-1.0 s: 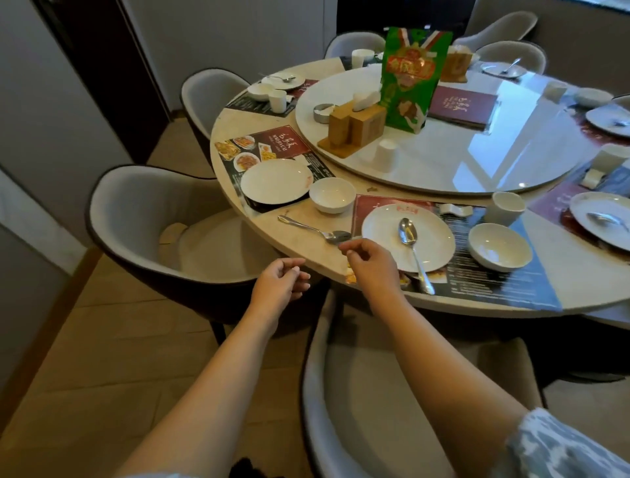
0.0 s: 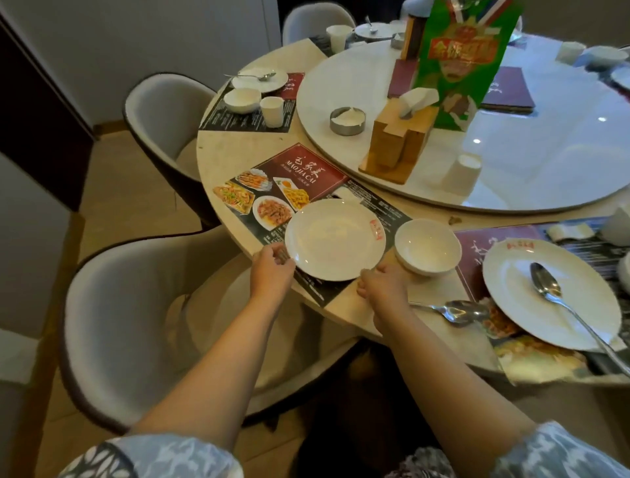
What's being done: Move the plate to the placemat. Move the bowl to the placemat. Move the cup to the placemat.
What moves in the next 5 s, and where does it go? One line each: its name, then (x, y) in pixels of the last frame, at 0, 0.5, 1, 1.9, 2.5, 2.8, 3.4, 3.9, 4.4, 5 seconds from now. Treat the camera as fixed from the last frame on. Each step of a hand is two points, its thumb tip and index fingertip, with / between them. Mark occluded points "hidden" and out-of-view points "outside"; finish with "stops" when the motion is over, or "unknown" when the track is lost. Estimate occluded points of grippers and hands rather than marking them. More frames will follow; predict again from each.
white plate with red logo: (335, 239) (324, 234) (273, 189) stops
small white bowl: (427, 247) (427, 247) (427, 247) (427, 247) (427, 247) (415, 241) (329, 228) stops
small white cup: (463, 173) (463, 173) (463, 173) (463, 173) (463, 173) (463, 173) (463, 173) (463, 173) (458, 169) (432, 160)
left hand: (291, 257)/(285, 244) (280, 241)/(277, 232) (235, 193)/(234, 188) (268, 199)/(273, 191) (399, 229)/(399, 218) (388, 235)/(393, 220) (304, 219)/(309, 205) (348, 191)/(357, 184) (436, 189)/(437, 176) (403, 165)/(413, 176)
right hand: (363, 271)/(373, 265) (361, 266)/(370, 256) (303, 213)/(311, 204) (321, 208)/(319, 201) (441, 255)/(434, 238) (441, 251)/(440, 233) (351, 235)/(355, 217) (386, 207)/(379, 198) (450, 164)/(465, 140) (434, 156)/(453, 140)

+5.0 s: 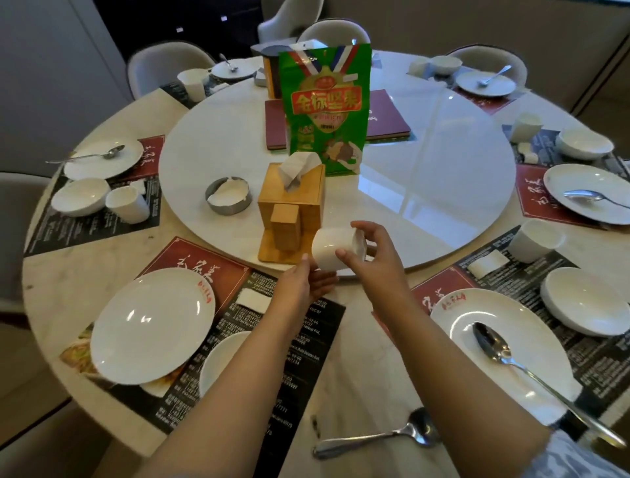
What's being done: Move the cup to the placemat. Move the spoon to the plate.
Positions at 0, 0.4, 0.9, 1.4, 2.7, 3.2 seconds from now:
small white cup: (338, 247) (304, 290) (304, 306) (301, 310) stops
metal spoon: (386, 435) (386, 435) (386, 435) (386, 435) outside (92, 383)
left hand: (307, 257)/(323, 264) (279, 278)/(285, 269) (272, 303)/(287, 286) (322, 433)/(333, 423) outside (88, 411)/(91, 419)
right hand: (338, 249)/(353, 222) (296, 314)/(313, 272) (293, 326)/(315, 292) (380, 425)/(363, 408) outside (147, 449)/(146, 426)

